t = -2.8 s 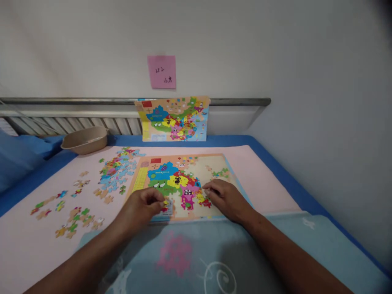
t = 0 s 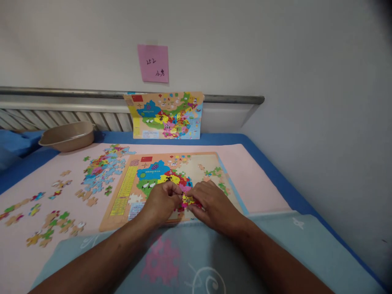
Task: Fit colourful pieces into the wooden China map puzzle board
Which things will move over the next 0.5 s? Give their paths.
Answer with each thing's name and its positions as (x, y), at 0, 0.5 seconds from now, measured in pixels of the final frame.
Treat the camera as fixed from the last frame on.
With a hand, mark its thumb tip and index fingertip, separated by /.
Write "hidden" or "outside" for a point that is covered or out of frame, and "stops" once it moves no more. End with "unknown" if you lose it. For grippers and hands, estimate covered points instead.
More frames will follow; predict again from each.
left hand: (184, 196)/(180, 195) (174, 196)/(171, 200)
right hand: (189, 206)/(187, 199) (195, 200)/(194, 195)

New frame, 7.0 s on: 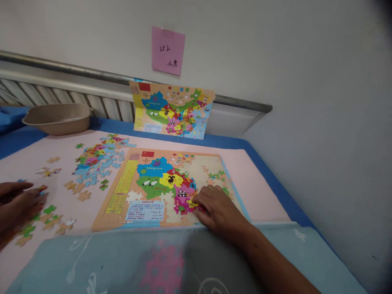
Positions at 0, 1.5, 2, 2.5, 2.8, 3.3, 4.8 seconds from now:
right hand: (196, 210)/(195, 208) (199, 209)/(197, 205) (198, 210)/(192, 209) (201, 202)/(195, 201) (202, 201)/(198, 203) (200, 206)/(199, 207) (199, 207)/(197, 202)

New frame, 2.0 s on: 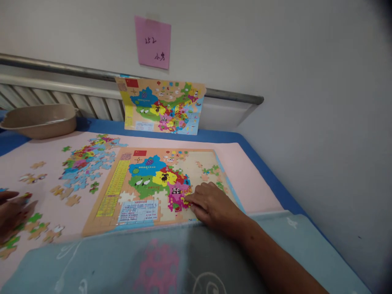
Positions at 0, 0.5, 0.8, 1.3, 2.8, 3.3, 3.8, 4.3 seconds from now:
right hand: (192, 206)/(186, 205) (194, 198)/(189, 197) (196, 197)/(192, 199) (194, 201)/(194, 203) (194, 203)/(191, 198) (194, 204)/(192, 199) (194, 203)/(194, 206) (195, 205)/(198, 213)

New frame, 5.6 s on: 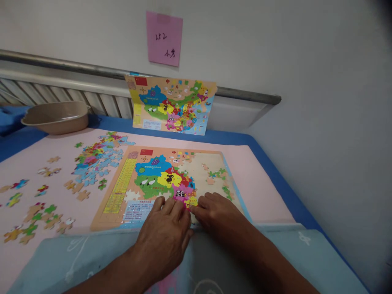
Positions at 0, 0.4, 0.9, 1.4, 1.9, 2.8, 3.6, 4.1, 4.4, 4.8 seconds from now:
left hand: (189, 225)/(188, 220) (192, 226)/(188, 219) (192, 226)/(191, 220) (193, 227)/(190, 220) (192, 225)/(191, 220) (199, 225)/(196, 218) (214, 278)/(207, 261) (211, 275)/(203, 248) (203, 266)/(201, 247) (203, 249)/(201, 220)
right hand: (197, 213)/(196, 217) (195, 209)/(198, 215) (199, 207)/(203, 206) (200, 207)/(202, 207) (201, 207)/(203, 207) (205, 206)/(205, 209) (207, 213)/(207, 207) stops

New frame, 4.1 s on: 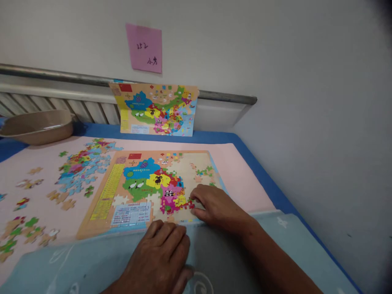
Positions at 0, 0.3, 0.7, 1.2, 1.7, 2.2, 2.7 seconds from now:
left hand: (196, 265)/(190, 242) (189, 258)/(188, 241) (191, 243)/(189, 216) stops

